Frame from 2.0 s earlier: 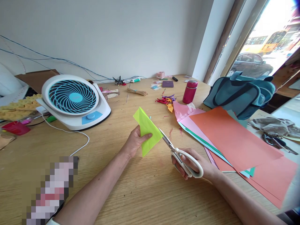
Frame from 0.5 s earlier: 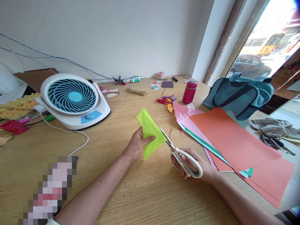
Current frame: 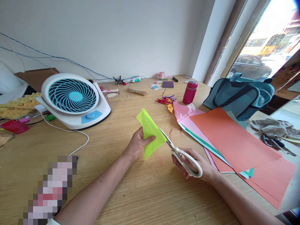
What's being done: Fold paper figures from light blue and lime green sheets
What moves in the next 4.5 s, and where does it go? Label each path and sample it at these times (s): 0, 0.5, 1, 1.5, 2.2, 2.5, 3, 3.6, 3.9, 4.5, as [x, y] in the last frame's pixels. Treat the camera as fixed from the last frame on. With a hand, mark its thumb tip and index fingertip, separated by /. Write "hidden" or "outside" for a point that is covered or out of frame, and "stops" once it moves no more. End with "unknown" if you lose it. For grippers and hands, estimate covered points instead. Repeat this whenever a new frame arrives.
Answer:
lime green paper triangle: [151, 133] [154, 136] [148, 131] [149, 138] [153, 146] [152, 143] [158, 143] [152, 138] stops
white-handled scissors: [180, 156] [182, 153] [182, 156] [181, 156] [183, 157] [185, 146] [189, 134] [191, 131] [191, 131] [174, 123]
lime green paper strip: hidden hidden hidden hidden hidden [166, 147] [173, 140] [175, 136] [177, 134] [163, 124]
left hand: [157, 138]/[154, 130] [161, 141]/[157, 131] [153, 134]/[151, 125] [152, 136]/[152, 130] [155, 153]/[161, 146] [155, 149]/[159, 141] [161, 150]/[164, 142] [155, 139]/[155, 135] [155, 139]/[155, 136] [153, 142]/[156, 136]
right hand: [178, 155]/[175, 164] [181, 154]/[176, 163] [182, 155]/[176, 165] [180, 154]/[174, 166] [184, 157]/[175, 168] [183, 150]/[176, 150] [179, 145]/[181, 138] [186, 141]/[188, 137] [187, 139]/[189, 136] [174, 132]/[177, 130]

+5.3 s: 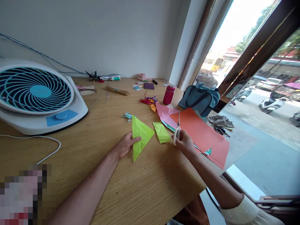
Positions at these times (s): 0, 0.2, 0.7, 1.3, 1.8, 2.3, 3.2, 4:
lime green paper triangle: [141, 135] [141, 135] [141, 135] [141, 135] [149, 136] [151, 131] [151, 140] [149, 151]
white-handled scissors: [168, 133] [170, 137] [163, 124] [179, 129] stops
left hand: [144, 138]/[144, 134] [144, 138]/[144, 134] [143, 138]/[143, 134] [144, 138]/[143, 134] [152, 138]/[150, 135] [144, 131]/[141, 133] [131, 121]/[135, 124] [150, 154]/[153, 156]

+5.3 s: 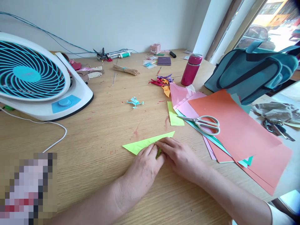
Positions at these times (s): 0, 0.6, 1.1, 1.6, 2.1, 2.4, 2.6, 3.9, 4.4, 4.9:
lime green paper triangle: [148, 144] [152, 147] [152, 147] [152, 149] [153, 149] [153, 149] [153, 149] [156, 152] [158, 155] [156, 150]
left hand: [154, 161]/[164, 153] [151, 161]/[156, 152] [150, 161]/[150, 144] [148, 160]/[137, 143] [149, 161]/[137, 144] [149, 161]/[137, 143] [149, 161]/[139, 143] [151, 163]/[144, 146] [151, 151]/[147, 127] [149, 146]/[143, 132]
right hand: [165, 149]/[160, 151] [172, 145]/[168, 142] [160, 152]/[151, 143] [164, 147]/[161, 135] [169, 144]/[165, 135] [171, 144]/[168, 135] [171, 144]/[169, 135] [169, 152]/[162, 144] [166, 155]/[170, 151] [167, 155]/[168, 148]

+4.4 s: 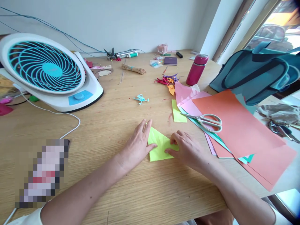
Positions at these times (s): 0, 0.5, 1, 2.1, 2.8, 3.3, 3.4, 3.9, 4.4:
lime green paper triangle: [160, 147] [159, 143] [168, 157] [167, 145] [174, 147] [158, 164] [158, 159] [163, 136] [168, 134]
left hand: [154, 144]/[151, 121] [152, 139]/[147, 126] [162, 148]/[160, 137] [157, 144]/[161, 148] [161, 152]/[166, 154] [161, 138]/[157, 146] [160, 135]/[156, 142] [144, 126]/[154, 120] [148, 139]/[163, 138]
right hand: [168, 148]/[172, 144] [169, 148]/[170, 142] [167, 143]/[169, 137] [176, 141]/[175, 140] [186, 147]/[180, 144] [178, 150]/[171, 150] [171, 152]/[163, 149] [171, 130]/[165, 125] [172, 127]/[167, 124]

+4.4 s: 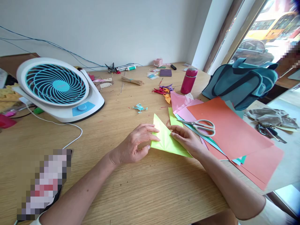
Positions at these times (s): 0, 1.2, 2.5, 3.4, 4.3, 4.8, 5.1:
lime green paper triangle: [165, 139] [167, 155] [161, 165] [158, 167] stops
left hand: [147, 145]/[161, 143] [159, 165]/[169, 159] [157, 173]/[162, 170] [151, 153]/[150, 159] [153, 153]/[150, 157] [152, 152]/[149, 157] [157, 158]/[167, 156]
right hand: [169, 133]/[165, 130] [166, 143]/[162, 141] [180, 170]/[172, 169] [176, 160]/[179, 164] [190, 164]/[189, 167] stops

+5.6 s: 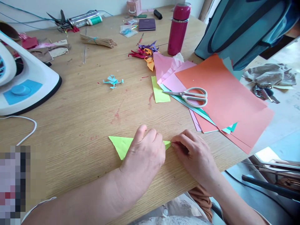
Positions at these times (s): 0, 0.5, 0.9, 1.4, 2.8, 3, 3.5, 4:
lime green paper triangle: [134, 150] [133, 149] [131, 147] [131, 147] [131, 147] [131, 148] [148, 155] [148, 154]
left hand: [155, 146]/[157, 149] [167, 143]/[167, 146] [170, 143]/[172, 145] [169, 141]/[170, 145] [165, 141]/[169, 144] [166, 141]/[167, 144] [157, 141]/[155, 145] [156, 142]/[155, 146]
right hand: [175, 142]/[173, 145] [185, 154]/[175, 147] [183, 157]/[172, 146] [183, 157]/[172, 145] [181, 156]/[171, 142] stops

